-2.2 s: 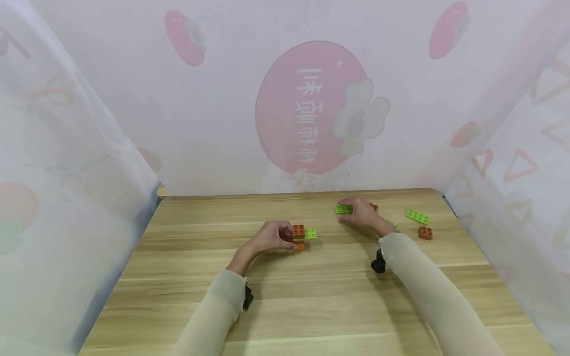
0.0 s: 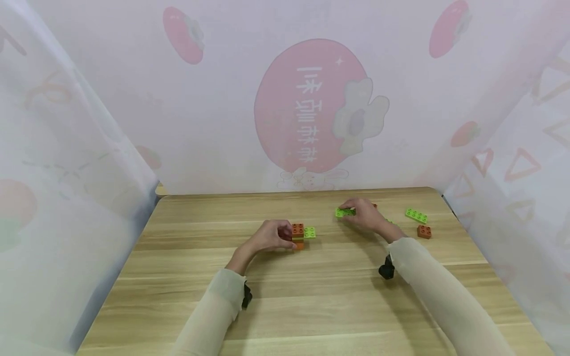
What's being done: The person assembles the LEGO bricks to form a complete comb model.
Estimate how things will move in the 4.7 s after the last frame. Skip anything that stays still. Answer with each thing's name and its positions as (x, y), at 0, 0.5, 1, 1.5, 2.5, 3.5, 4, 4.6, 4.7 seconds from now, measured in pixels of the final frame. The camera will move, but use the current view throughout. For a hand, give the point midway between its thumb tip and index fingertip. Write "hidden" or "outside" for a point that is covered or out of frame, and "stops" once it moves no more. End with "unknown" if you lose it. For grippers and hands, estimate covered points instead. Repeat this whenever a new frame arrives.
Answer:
lime green 2x4 LEGO plate: (346, 212) (342, 215) (333, 216) (323, 218) (306, 223) stops
right hand: (329, 213) (325, 216) (316, 218) (306, 220) (289, 224) (286, 228) stops

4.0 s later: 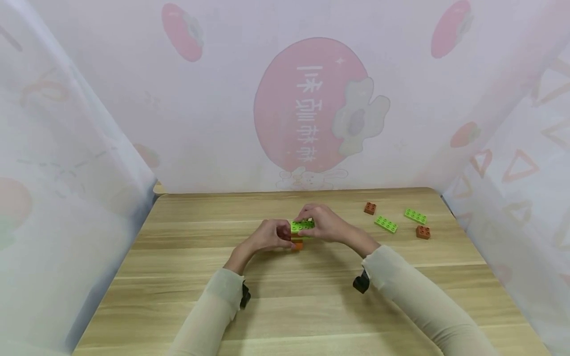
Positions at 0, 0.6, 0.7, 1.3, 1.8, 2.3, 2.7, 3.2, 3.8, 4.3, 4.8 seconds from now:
right hand: (285, 228) (285, 228) (285, 228) (285, 228) (285, 227) (285, 227) (285, 228) (293, 223) (312, 214) (332, 209) (346, 207)

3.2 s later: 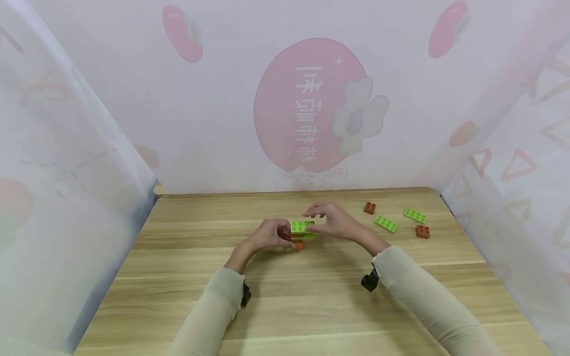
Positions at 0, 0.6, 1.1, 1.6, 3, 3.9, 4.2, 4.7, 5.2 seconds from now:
brown 2x2 LEGO brick: (370, 208) (370, 208) (370, 208) (370, 208) (368, 209) (361, 214) (360, 215) (355, 214) (348, 212)
right hand: (293, 223) (312, 214) (332, 209) (346, 206) (356, 209) (350, 213) (348, 215) (343, 212) (335, 211)

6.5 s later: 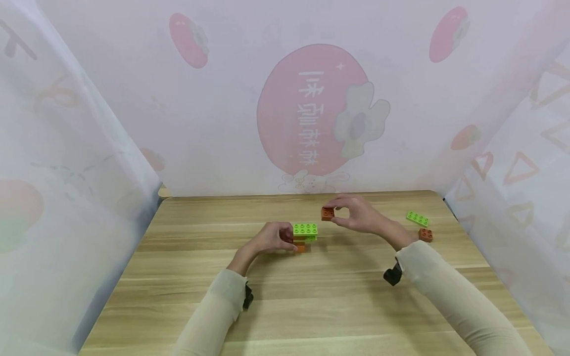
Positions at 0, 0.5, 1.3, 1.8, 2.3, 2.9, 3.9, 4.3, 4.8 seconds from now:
brown 2x2 LEGO brick: (328, 214) (316, 218) (304, 223) (301, 223) stops
right hand: (316, 213) (305, 218) (292, 224) (289, 225) stops

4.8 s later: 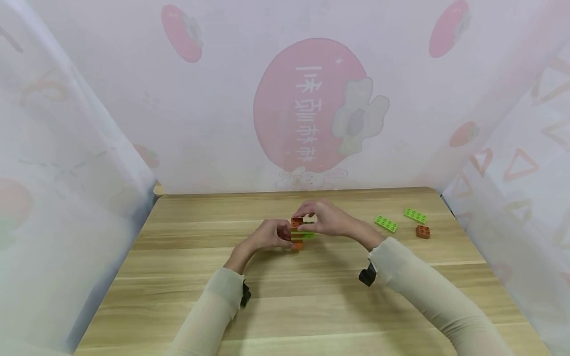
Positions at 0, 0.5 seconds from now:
right hand: (285, 223) (300, 214)

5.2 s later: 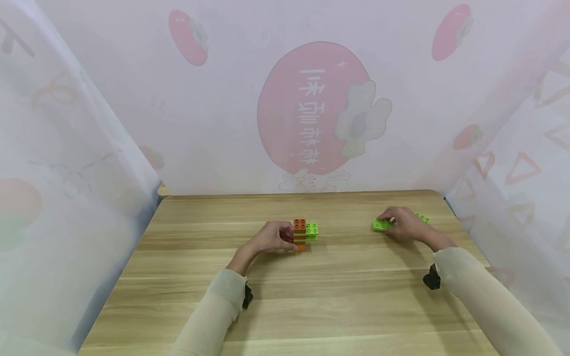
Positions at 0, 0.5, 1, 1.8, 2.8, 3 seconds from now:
lime green 2x4 LEGO plate: (384, 225) (375, 222) (361, 220) (341, 219) (315, 220) (312, 220)
right hand: (369, 224) (360, 222) (347, 220) (326, 219) (301, 221) (298, 222)

